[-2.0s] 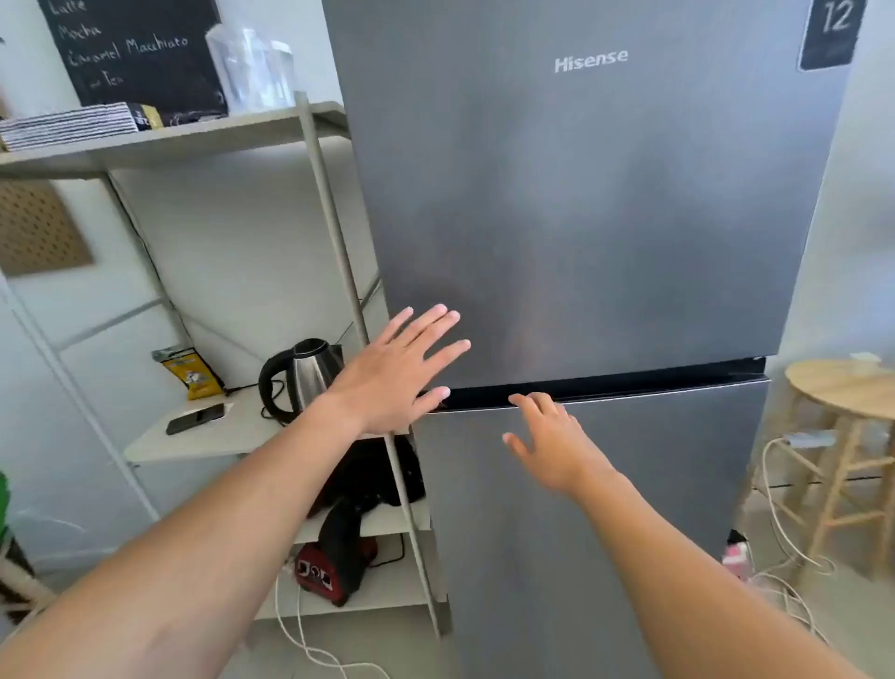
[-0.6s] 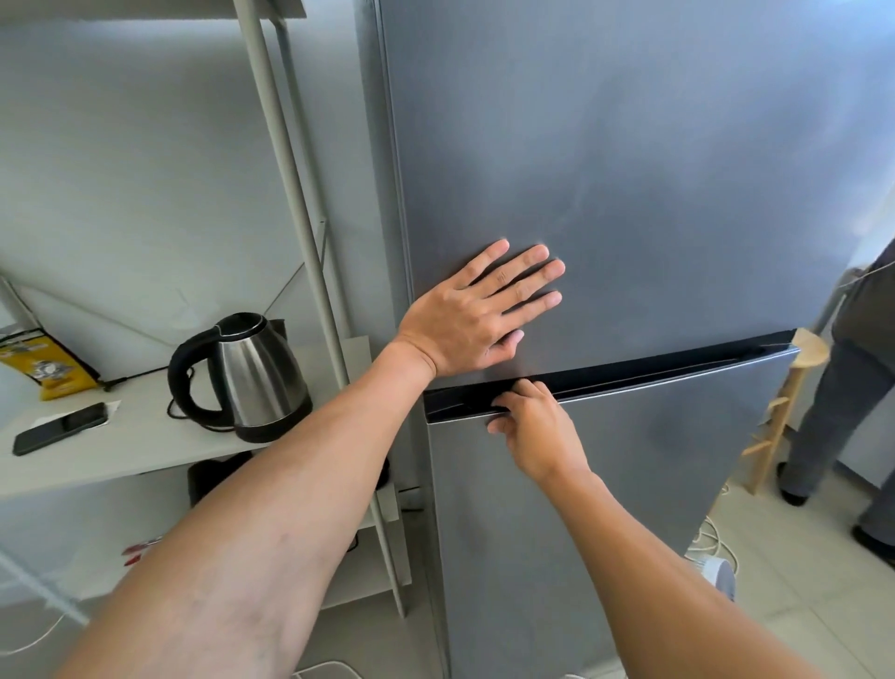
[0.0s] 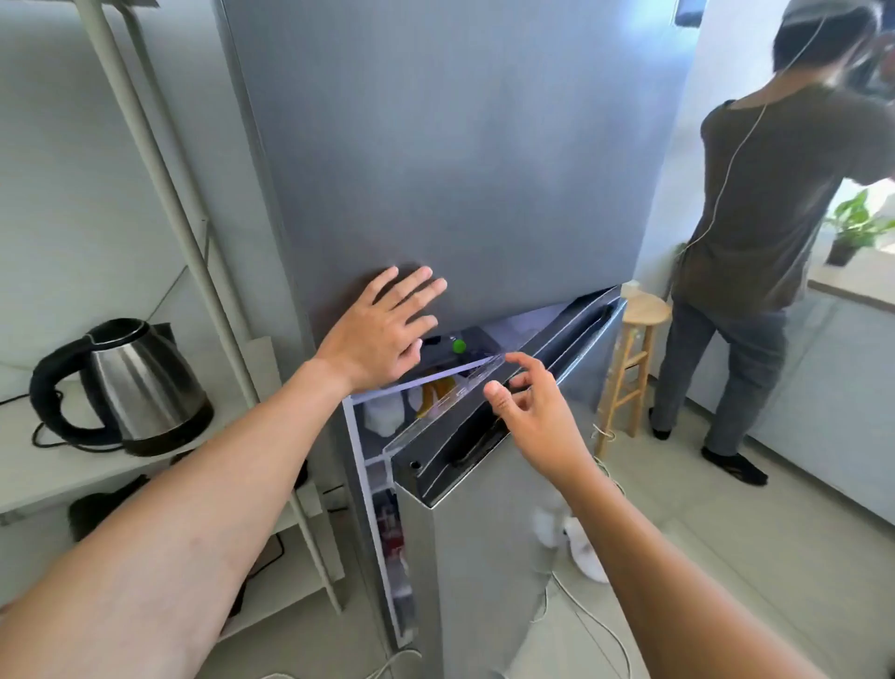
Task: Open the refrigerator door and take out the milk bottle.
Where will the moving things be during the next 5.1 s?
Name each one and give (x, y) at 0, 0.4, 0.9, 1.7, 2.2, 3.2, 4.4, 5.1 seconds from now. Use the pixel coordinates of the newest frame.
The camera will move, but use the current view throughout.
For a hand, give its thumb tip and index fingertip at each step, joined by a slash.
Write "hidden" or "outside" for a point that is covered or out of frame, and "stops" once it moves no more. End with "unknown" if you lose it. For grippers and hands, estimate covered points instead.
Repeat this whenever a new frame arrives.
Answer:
grey lower refrigerator door: (510, 490) (574, 529) (705, 555) (827, 552) (811, 551) (745, 508) stops
white plastic milk bottle: hidden hidden hidden (636, 654) (636, 654) (636, 654) (666, 673) (638, 651)
left hand: (416, 339)/(426, 322) (494, 403)/(499, 386) (590, 486)/(607, 490) (829, 542)/(808, 527) (833, 554)/(812, 502) (638, 636)/(618, 595) outside (642, 632)/(641, 638)
right hand: (483, 385)/(500, 358) (554, 410)/(588, 381) (741, 471)/(732, 403) outside outside (718, 598)/(707, 555) (678, 610)/(665, 556) (676, 613)/(666, 556)

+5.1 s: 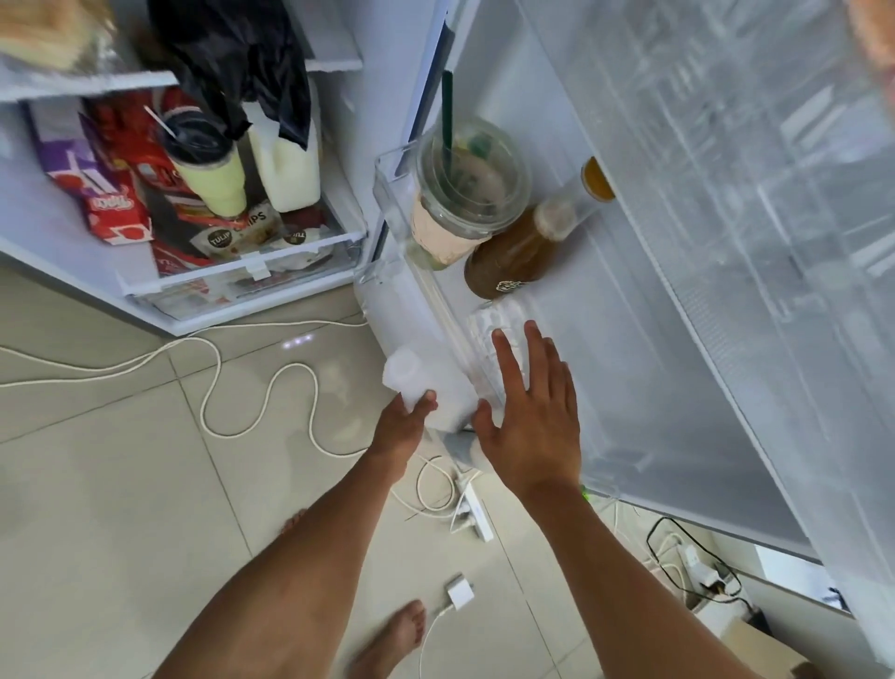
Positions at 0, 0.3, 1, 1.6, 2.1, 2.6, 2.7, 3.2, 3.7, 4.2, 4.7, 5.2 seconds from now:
grey lower refrigerator door: (657, 308) (657, 308) (657, 308) (657, 308) (664, 309) (644, 326) (617, 319) (445, 337) (247, 227) outside outside outside
white plastic milk bottle: (434, 389) (410, 376) (342, 386) (292, 293) (552, 93) (351, 293) (205, 291) hidden hidden hidden hidden hidden
white bottle cap: (401, 367) (361, 348) (325, 335) hidden hidden hidden hidden hidden hidden hidden hidden hidden
left hand: (436, 394)/(434, 396) (404, 378)/(404, 381) (356, 387)/(356, 414) (500, 275)/(345, 278) unknown
right hand: (483, 403)/(505, 332) (486, 401)/(505, 331) (469, 407)/(493, 346) (869, 453)/(764, 323) unknown

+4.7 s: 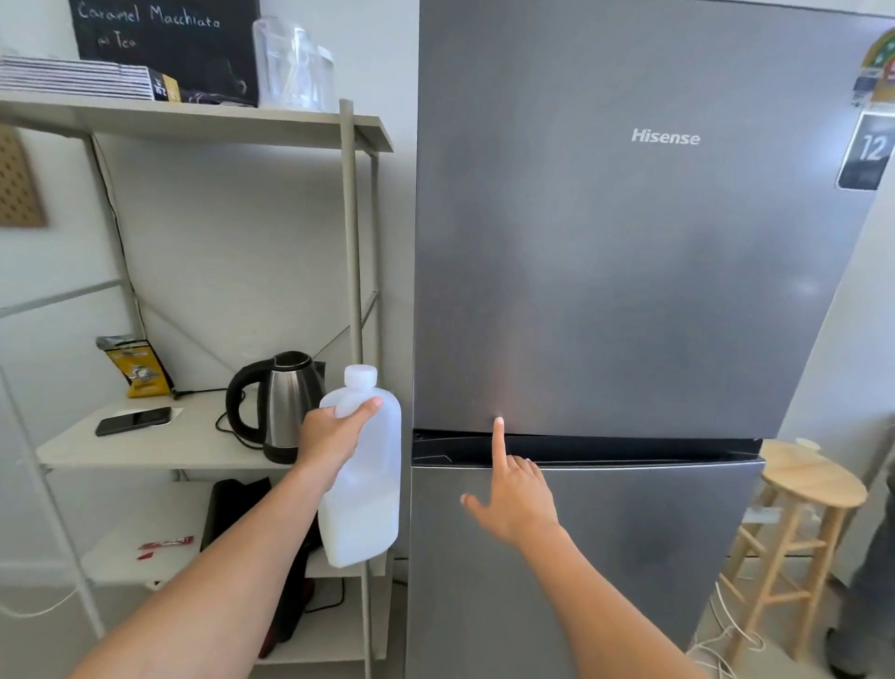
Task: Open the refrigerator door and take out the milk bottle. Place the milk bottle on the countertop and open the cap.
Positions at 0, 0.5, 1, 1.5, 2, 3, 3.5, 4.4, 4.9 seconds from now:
white plastic milk bottle: (361, 472) (340, 477) (340, 489) (327, 530) outside hidden hidden hidden hidden
white bottle cap: (361, 375) (337, 382) (335, 393) (313, 427) (123, 574) hidden hidden hidden hidden
left hand: (379, 400)/(364, 425) (356, 406)/(346, 427) (349, 418)/(338, 447) (318, 456)/(315, 491) (135, 625)/outside unknown
right hand: (461, 488)/(505, 412) (456, 491)/(505, 417) (462, 490)/(506, 412) (413, 532)/(435, 485) outside unknown

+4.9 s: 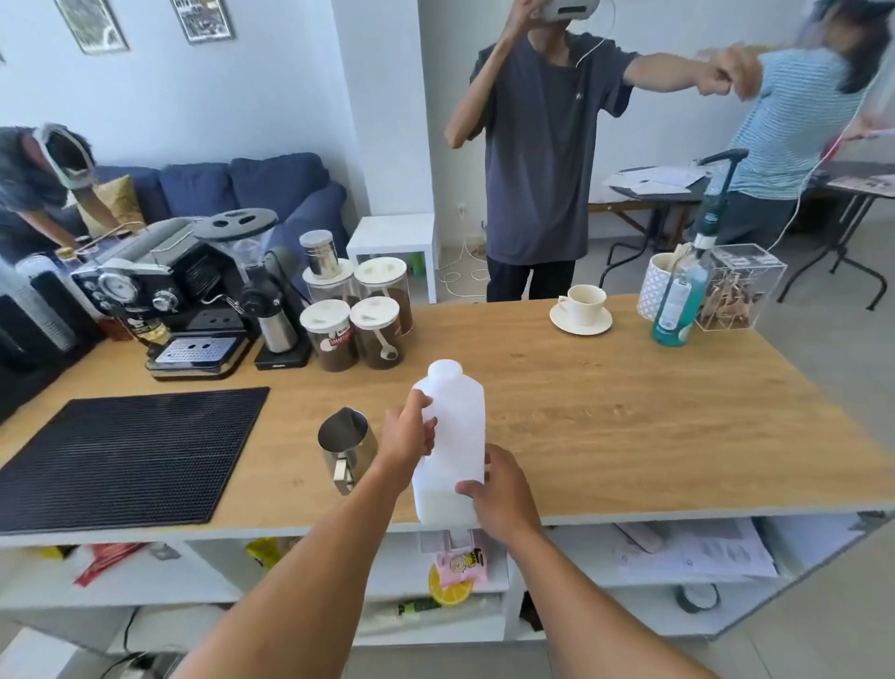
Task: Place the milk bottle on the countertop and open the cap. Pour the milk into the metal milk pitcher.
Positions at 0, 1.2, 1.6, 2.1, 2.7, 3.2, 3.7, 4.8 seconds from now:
white plastic milk bottle: (449, 447) (419, 401) (426, 402) (430, 405) (428, 403) (429, 403) (428, 402) (423, 398)
white bottle cap: (445, 372) (421, 344) (418, 340) (417, 341) (415, 340) (482, 354) (491, 463) (485, 471)
left hand: (426, 400)/(429, 415) (406, 366)/(400, 415) (391, 376)/(409, 407) (392, 380)/(410, 400) (390, 377)/(411, 405) (393, 378)/(412, 406) (391, 375)/(412, 406) (348, 460)/(321, 461)
right hand: (460, 482)/(471, 452) (437, 326)/(438, 344) (398, 338)/(437, 338) (397, 349)/(416, 317) (401, 352)/(396, 325) (471, 351)/(488, 334) (486, 468)/(496, 449) (381, 401)/(387, 413)

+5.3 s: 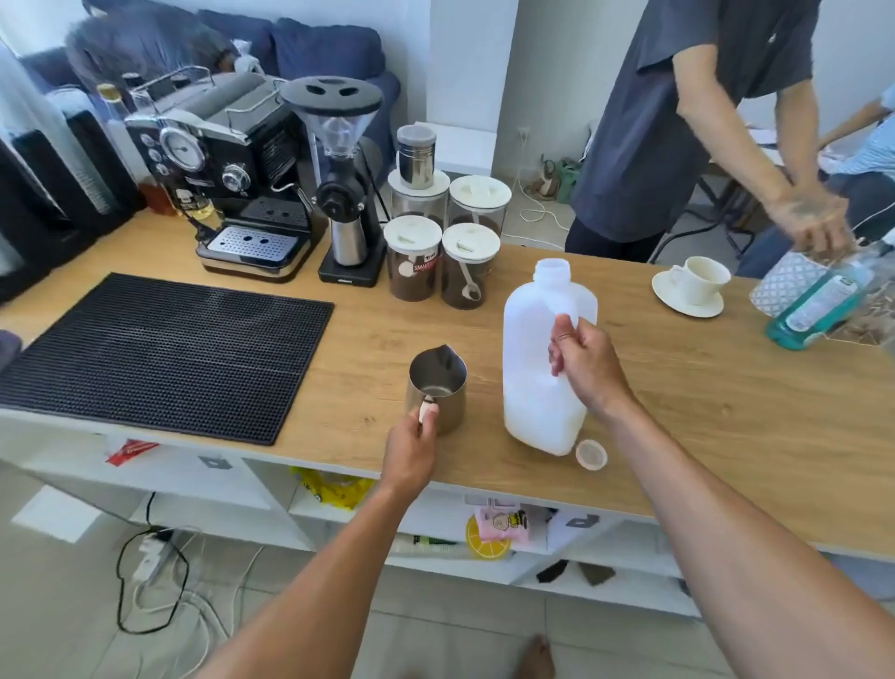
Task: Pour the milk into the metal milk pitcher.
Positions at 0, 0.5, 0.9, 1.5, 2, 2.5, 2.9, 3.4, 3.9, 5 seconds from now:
white plastic milk bottle: (547, 364) (568, 387) (564, 396) (556, 391) (557, 388) (558, 387) stops
left hand: (432, 404)/(437, 431) (431, 397)/(422, 430) stops
right hand: (557, 311)/(554, 347) (525, 332)/(561, 362) (512, 347)/(557, 370) (484, 360)/(534, 372) (480, 360)/(527, 367) (478, 359)/(522, 367) (476, 358)/(519, 367) (476, 358)/(518, 366) (475, 358)/(519, 366) (473, 359)/(505, 363)

